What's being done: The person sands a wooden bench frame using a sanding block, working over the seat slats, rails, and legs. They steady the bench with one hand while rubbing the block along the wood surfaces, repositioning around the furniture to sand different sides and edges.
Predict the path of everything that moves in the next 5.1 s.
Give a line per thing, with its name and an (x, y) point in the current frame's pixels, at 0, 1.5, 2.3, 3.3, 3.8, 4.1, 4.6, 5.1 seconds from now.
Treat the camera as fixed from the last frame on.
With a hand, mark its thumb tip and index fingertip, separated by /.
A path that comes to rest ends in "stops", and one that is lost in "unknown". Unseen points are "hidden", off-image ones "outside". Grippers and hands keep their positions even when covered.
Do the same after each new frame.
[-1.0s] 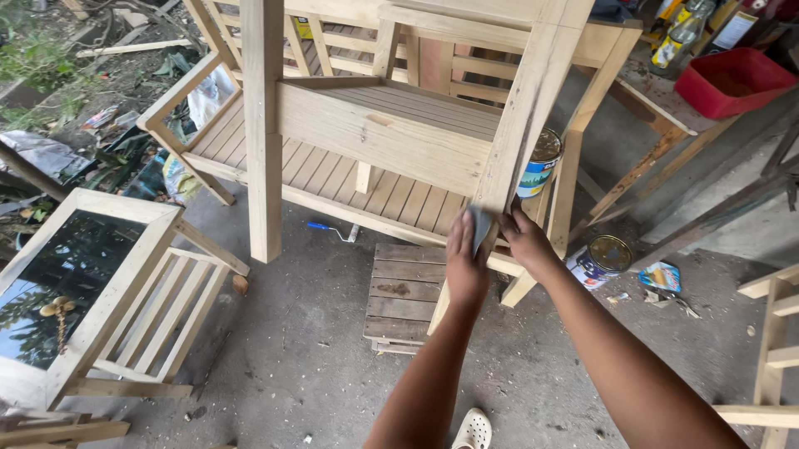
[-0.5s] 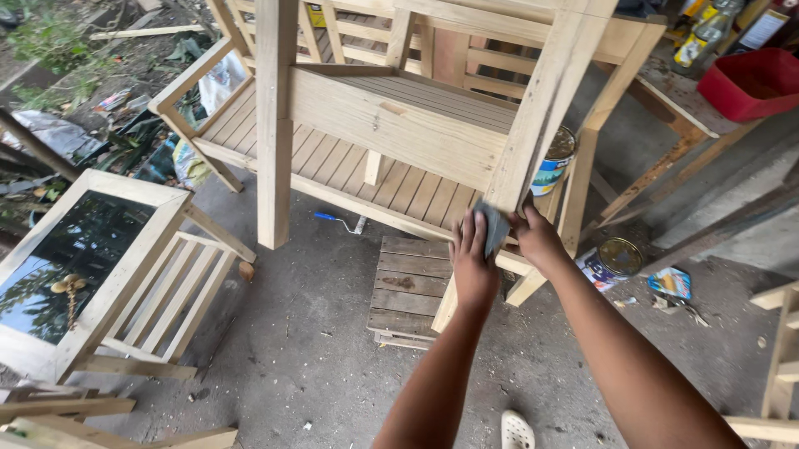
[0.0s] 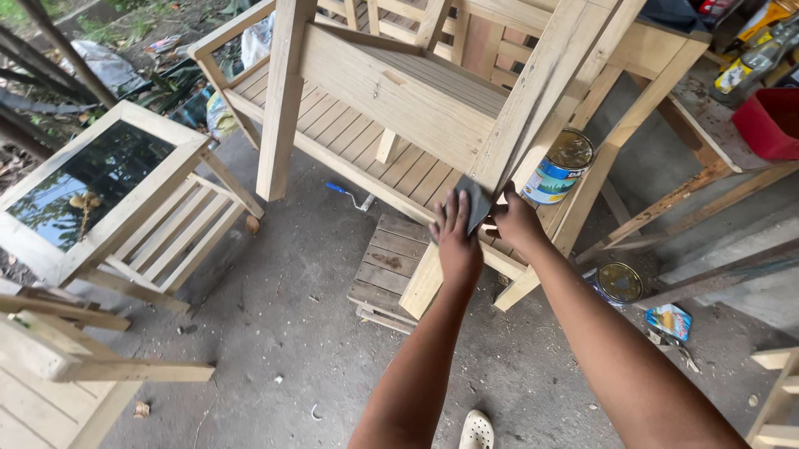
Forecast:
gray sanding block: (473, 203) (449, 218) (409, 252) (415, 255) (426, 234) (409, 279) (423, 252) (421, 261)
left hand: (469, 233)/(461, 197) (459, 236)/(443, 214) (412, 261)/(409, 245) (415, 262)/(399, 242) (435, 255)/(422, 233) (426, 294)/(409, 270) (429, 283)/(412, 257) (426, 286)/(408, 266)
right hand: (490, 205)/(491, 194) (465, 191)/(480, 186) (469, 196)/(480, 189) stops

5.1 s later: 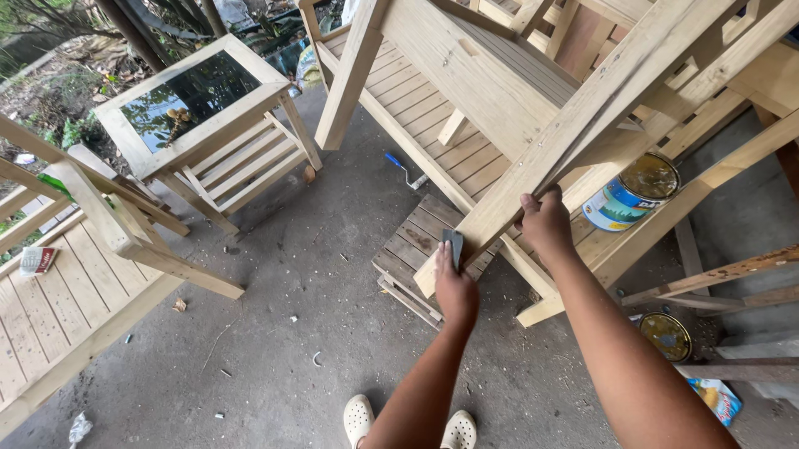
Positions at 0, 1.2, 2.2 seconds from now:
gray sanding block: (453, 247) (461, 249) (427, 276)
left hand: (451, 273)/(439, 248) (457, 276)/(446, 251) (435, 286)/(424, 270)

